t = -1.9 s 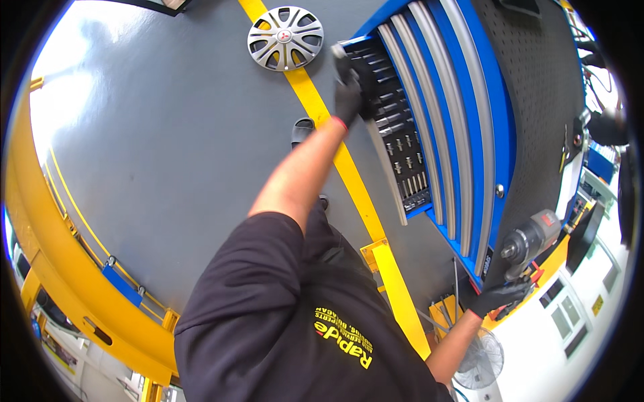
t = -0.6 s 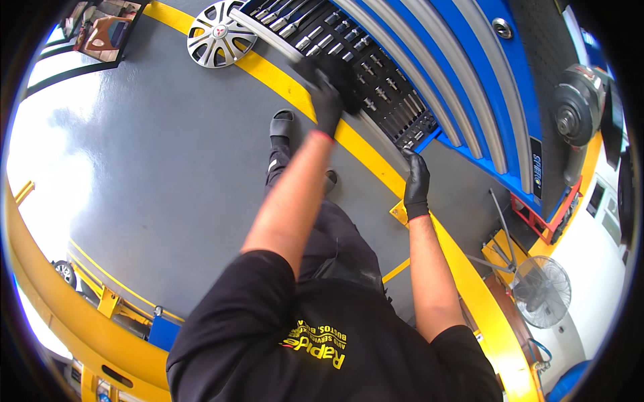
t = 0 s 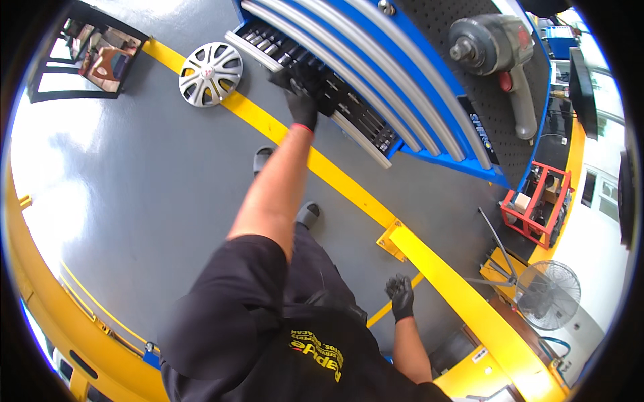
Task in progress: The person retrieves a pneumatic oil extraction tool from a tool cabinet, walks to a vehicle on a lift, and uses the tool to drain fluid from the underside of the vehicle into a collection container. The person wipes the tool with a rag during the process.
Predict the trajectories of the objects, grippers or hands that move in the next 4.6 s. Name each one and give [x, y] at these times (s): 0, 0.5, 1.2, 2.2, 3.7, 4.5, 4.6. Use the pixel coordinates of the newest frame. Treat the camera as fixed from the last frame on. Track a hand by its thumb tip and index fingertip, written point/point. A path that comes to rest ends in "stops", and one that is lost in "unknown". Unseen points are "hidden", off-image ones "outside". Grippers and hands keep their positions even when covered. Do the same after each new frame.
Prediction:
gray and red impact wrench: [498, 52] [498, 52] [496, 47] [271, 121] hidden hidden hidden
shallow blue drawer of sockets: [320, 92] [303, 54] [303, 54] hidden hidden hidden hidden
deep blue cabinet drawer: hidden [300, 79] [300, 79] [280, 110] hidden hidden hidden
black rag: [314, 88] [356, 220] [254, 93] [240, 160] [415, 146] [567, 82] [587, 101]
left hand: [296, 80]/[300, 76] [347, 224]/[349, 210] [255, 77]/[250, 64] [239, 132]/[241, 136] [414, 148]/[417, 134] [568, 96]/[565, 85] [585, 119]/[584, 103]
right hand: [408, 277]/[397, 274] [392, 222]/[373, 217] [514, 97]/[536, 76] [279, 145]/[293, 129] [401, 224]/[404, 218] [522, 193]/[518, 188] [535, 183]/[529, 179]

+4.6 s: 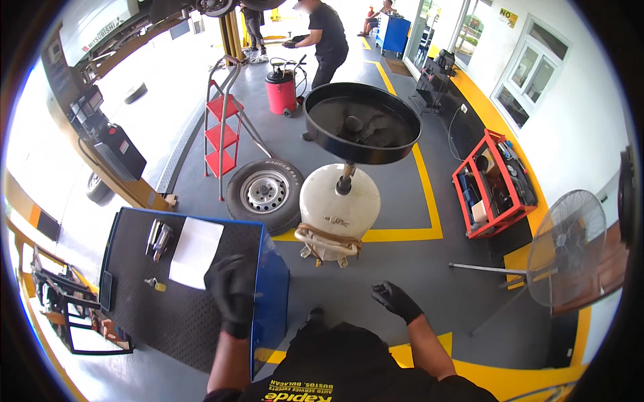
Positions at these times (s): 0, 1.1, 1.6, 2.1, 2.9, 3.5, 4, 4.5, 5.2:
black rag: [231, 276] [467, 116] [404, 102] [365, 95] [324, 52] [301, 52] [276, 58] [285, 58] [312, 63]
left hand: [256, 280]/[249, 263] [465, 116]/[466, 116] [405, 101]/[403, 103] [349, 90]/[355, 88] [321, 53]/[319, 55] [296, 55]/[295, 52] [272, 56]/[275, 57] [287, 57]/[287, 58] [316, 58]/[315, 58]
right hand: [376, 292]/[374, 288] [463, 114]/[463, 109] [434, 101]/[433, 102] [383, 66]/[381, 66] [323, 47]/[320, 50] [296, 47]/[294, 47] [284, 49]/[285, 49] [295, 60]/[293, 60] [304, 65]/[302, 68]

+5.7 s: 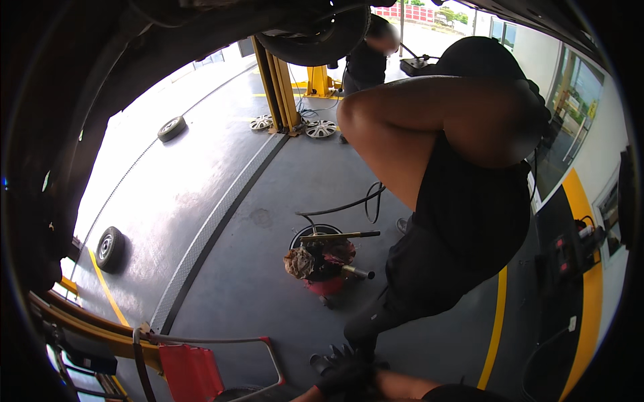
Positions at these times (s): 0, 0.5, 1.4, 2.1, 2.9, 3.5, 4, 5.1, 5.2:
black rag: [348, 372] [314, 350] [318, 358] outside [358, 336] [359, 293] [354, 307] hidden hidden
left hand: [359, 369]/[362, 359] [304, 340]/[309, 342] [328, 352]/[325, 343] outside [351, 316]/[354, 321] [361, 293]/[358, 290] [363, 297]/[365, 295] [459, 299]/[453, 297] [473, 291]/[467, 289]
right hand: [366, 361]/[357, 357] [317, 335]/[310, 334] [323, 348]/[310, 348] [429, 388]/[429, 389] [433, 384]/[431, 384] [394, 389]/[395, 384] [463, 314]/[464, 299] [547, 72]/[545, 59] [522, 54]/[522, 40]

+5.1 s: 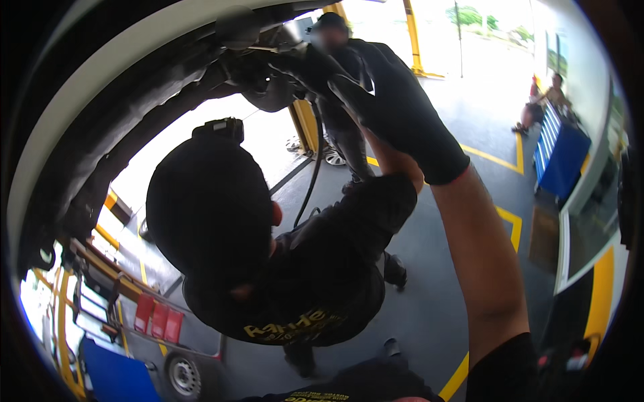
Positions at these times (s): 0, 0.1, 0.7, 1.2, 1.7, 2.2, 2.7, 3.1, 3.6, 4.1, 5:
black rag: hidden hidden [416, 294] hidden hidden hidden [316, 243] [284, 219] [306, 161] [304, 154] [302, 151]
metal grease gun with black hose: [297, 57] [297, 57] [318, 29] [291, 57] [280, 67] [274, 59] [285, 48] [259, 50] [261, 43] [267, 46] [268, 45]
left hand: [304, 363]/[304, 358] [328, 366]/[327, 362] [422, 271]/[416, 259] [350, 137]/[336, 130] [303, 134]/[278, 128] [289, 108]/[280, 100] [289, 230]/[293, 230] [261, 205]/[252, 206] [299, 140]/[299, 145] [294, 137]/[299, 147] [294, 136]/[296, 147]
right hand: [348, 88]/[352, 51] [308, 76]/[293, 50] [301, 58]/[290, 56] [288, 81]/[280, 77] [282, 89]/[271, 87] [262, 85]/[255, 86] [271, 70]/[272, 76] [254, 74]/[263, 79] [259, 70]/[265, 73] [261, 75]/[263, 77] [260, 76]/[262, 78]

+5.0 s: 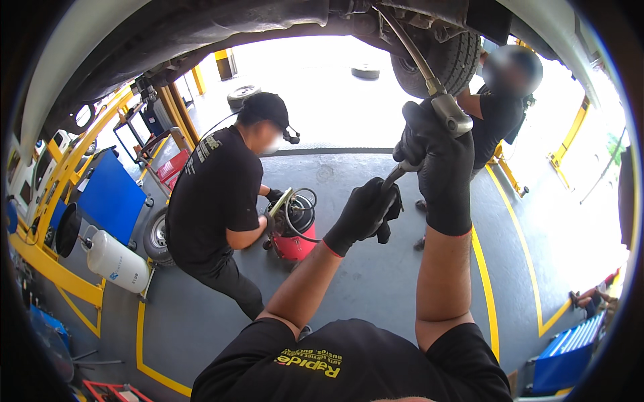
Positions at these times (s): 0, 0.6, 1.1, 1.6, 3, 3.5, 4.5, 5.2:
black rag: [388, 213] [388, 214] [380, 212] [373, 212] [361, 237] [364, 236] [361, 238] [357, 239]
metal grease gun with black hose: [448, 109] [446, 111] [438, 111] [434, 110] [446, 101] [445, 110] [441, 106] [449, 122]
left hand: [394, 193]/[388, 201] [395, 195]/[387, 198] [386, 184]/[381, 194] [374, 196]/[375, 191] [364, 223]/[364, 222] [365, 224]/[364, 222] [362, 228]/[363, 226] [360, 223]/[362, 229]
right hand: [406, 111]/[407, 115] [409, 113]/[406, 115] [396, 109]/[401, 122] [395, 112]/[396, 118] [403, 110]/[390, 105] [408, 109]/[417, 129] [403, 103]/[401, 109] [413, 118]/[410, 125]

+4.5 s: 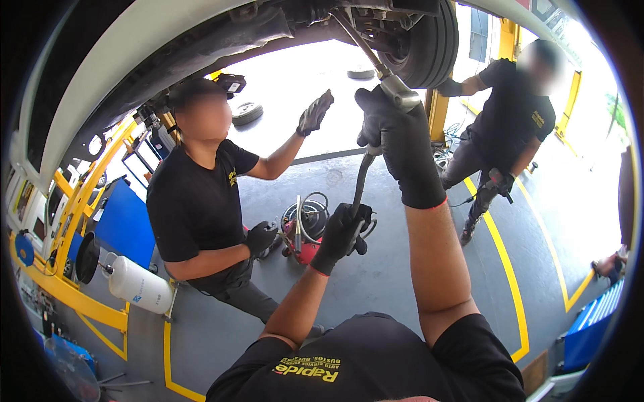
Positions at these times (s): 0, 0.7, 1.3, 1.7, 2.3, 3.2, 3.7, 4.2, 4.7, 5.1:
black rag: [361, 229] [357, 231] [367, 249] [403, 266] [378, 331] [434, 287] [440, 266] [441, 245] [454, 238] [458, 240]
metal grease gun with black hose: [396, 89] [407, 102] [400, 92] [437, 151] [455, 302] [525, 244] [517, 199] [500, 176] [501, 161] [501, 161]
left hand: [361, 219]/[362, 217] [358, 214]/[362, 220] [365, 236]/[370, 238] [409, 257]/[407, 260] [387, 323]/[385, 317] [438, 286]/[436, 281] [445, 264]/[441, 260] [444, 243]/[440, 241] [456, 233]/[452, 233] [460, 235]/[455, 236]
right hand: [360, 94]/[361, 100] [373, 106]/[371, 113] [366, 110]/[376, 117] [416, 188]/[420, 180] [428, 309]/[437, 312] [516, 242]/[516, 247] [509, 198]/[510, 203] [492, 178]/[498, 176] [497, 163]/[498, 165] [499, 165]/[501, 165]

